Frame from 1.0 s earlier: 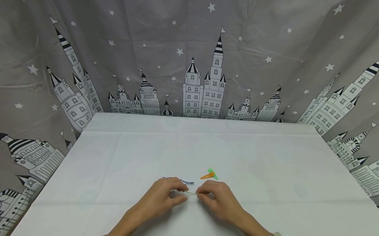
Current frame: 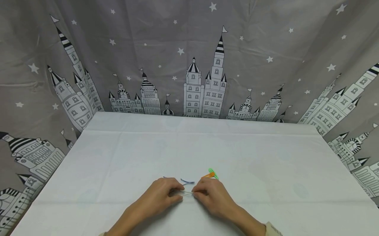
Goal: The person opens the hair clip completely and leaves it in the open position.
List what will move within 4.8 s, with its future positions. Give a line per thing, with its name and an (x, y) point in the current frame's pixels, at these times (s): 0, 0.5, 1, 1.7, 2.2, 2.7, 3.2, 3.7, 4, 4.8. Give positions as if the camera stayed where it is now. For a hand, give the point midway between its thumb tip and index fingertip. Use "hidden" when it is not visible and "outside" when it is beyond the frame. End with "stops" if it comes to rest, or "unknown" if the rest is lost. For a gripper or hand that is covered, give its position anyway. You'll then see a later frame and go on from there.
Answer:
left hand: (177, 193) (176, 193) (176, 194) (176, 194) (176, 194) (176, 194) (177, 194) (179, 189) (185, 182) (196, 175)
right hand: (186, 194) (185, 195) (185, 195) (184, 194) (184, 194) (184, 194) (185, 194) (194, 183) (200, 180) (207, 172)

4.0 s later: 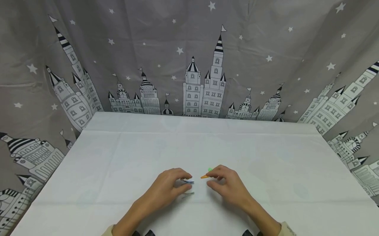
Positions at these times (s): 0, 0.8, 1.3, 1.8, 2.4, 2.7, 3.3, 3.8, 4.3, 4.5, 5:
left hand: (185, 182) (195, 174) (198, 175) (197, 175) (197, 177) (196, 178) (196, 177) (197, 177) (195, 176) (195, 177) (196, 182)
right hand: (199, 180) (207, 172) (205, 174) (205, 174) (205, 176) (205, 177) (205, 177) (204, 175) (204, 175) (203, 177) (202, 182)

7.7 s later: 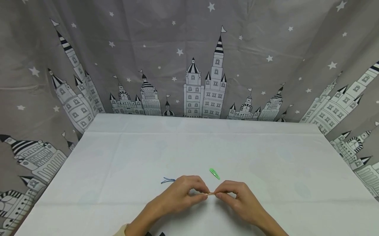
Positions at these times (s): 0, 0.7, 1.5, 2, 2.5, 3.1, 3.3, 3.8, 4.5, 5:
orange hair clip: (211, 193) (212, 191) (211, 193) (209, 188) (208, 183) stops
left hand: (201, 196) (201, 193) (202, 193) (200, 189) (198, 183) (196, 182) stops
right hand: (207, 194) (210, 192) (209, 195) (208, 189) (205, 184) (203, 182) stops

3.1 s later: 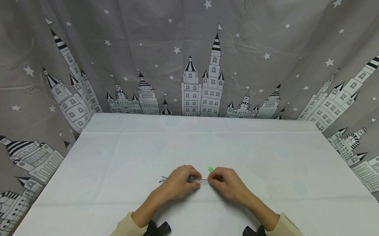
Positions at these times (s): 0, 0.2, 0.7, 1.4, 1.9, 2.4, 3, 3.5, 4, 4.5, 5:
left hand: (194, 181) (194, 181) (193, 182) (193, 183) (193, 183) (194, 182) (196, 176) (202, 172) (204, 169) (203, 169) (201, 172)
right hand: (201, 181) (201, 181) (201, 181) (201, 181) (201, 181) (200, 180) (202, 179) (208, 175) stops

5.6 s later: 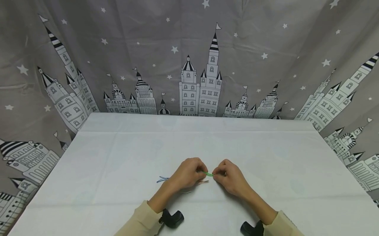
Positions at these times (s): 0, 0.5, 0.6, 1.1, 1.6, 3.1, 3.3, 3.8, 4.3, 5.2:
green hair clip: (208, 174) (209, 175) (209, 175) (209, 174) (211, 173) (207, 188) (207, 191) (206, 194) stops
left hand: (199, 173) (199, 174) (199, 174) (200, 174) (201, 174) (198, 190) (197, 193) (198, 196) stops
right hand: (206, 175) (206, 176) (206, 176) (206, 175) (207, 174) (201, 190) (202, 193) (201, 196) stops

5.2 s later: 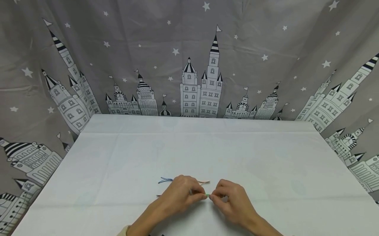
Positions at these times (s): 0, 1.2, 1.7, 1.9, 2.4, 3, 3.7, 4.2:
left hand: (199, 197) (197, 196) (195, 195) (195, 196) (195, 195) (194, 195) (193, 193) (192, 192)

